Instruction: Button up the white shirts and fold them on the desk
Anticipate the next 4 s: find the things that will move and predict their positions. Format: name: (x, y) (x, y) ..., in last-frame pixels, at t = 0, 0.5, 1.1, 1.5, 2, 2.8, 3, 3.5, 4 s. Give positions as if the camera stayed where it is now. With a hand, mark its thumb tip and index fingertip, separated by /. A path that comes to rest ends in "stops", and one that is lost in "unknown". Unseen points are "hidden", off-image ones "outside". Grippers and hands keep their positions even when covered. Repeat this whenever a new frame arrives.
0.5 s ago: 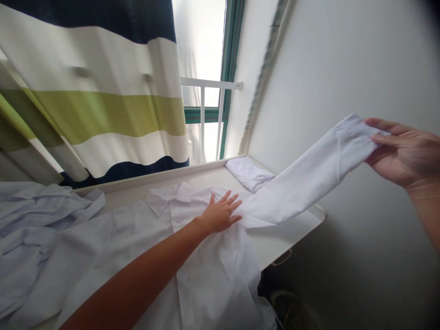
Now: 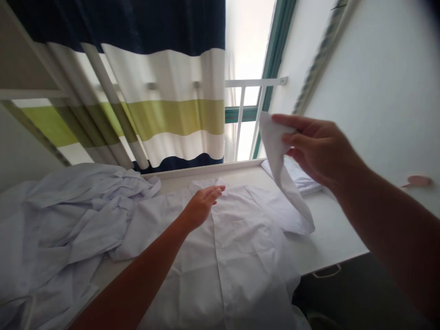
white long-sleeved shirt: (219, 252) (211, 254) (216, 251) (216, 251) (217, 251) (231, 243) stops
left hand: (220, 188)/(227, 188) (168, 196)/(173, 206) (169, 211)/(167, 207) (162, 212)/(157, 194) (178, 229)/(182, 214) (206, 221)/(205, 203) (203, 218)/(204, 202) (196, 225)/(195, 208) (173, 229)/(170, 210)
right hand: (280, 138)/(273, 118) (171, 222)/(158, 209) (261, 227)/(259, 210) (262, 222)/(254, 209) (251, 206)/(250, 190) unknown

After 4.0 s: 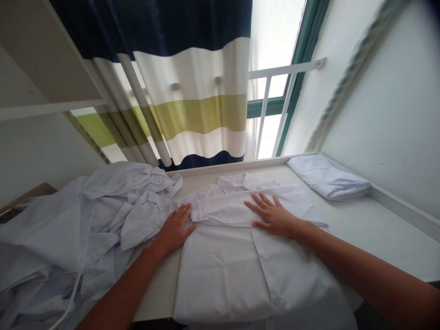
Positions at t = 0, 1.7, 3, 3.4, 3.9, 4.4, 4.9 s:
white long-sleeved shirt: (254, 244) hidden (235, 258) (255, 246) (253, 240) stops

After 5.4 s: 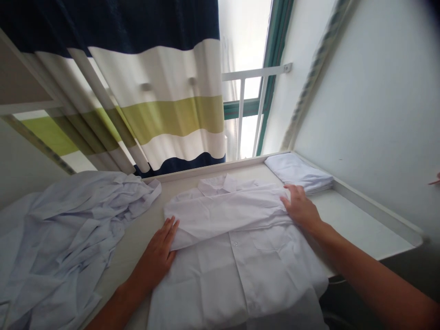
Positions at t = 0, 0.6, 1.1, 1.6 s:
left hand: (173, 246)/(181, 222) (157, 251)/(170, 227) (189, 243)/(188, 220) (196, 219)/(194, 205)
right hand: (283, 196)/(283, 187) (267, 223)/(261, 207) (254, 222)/(247, 204) (242, 209)/(237, 193)

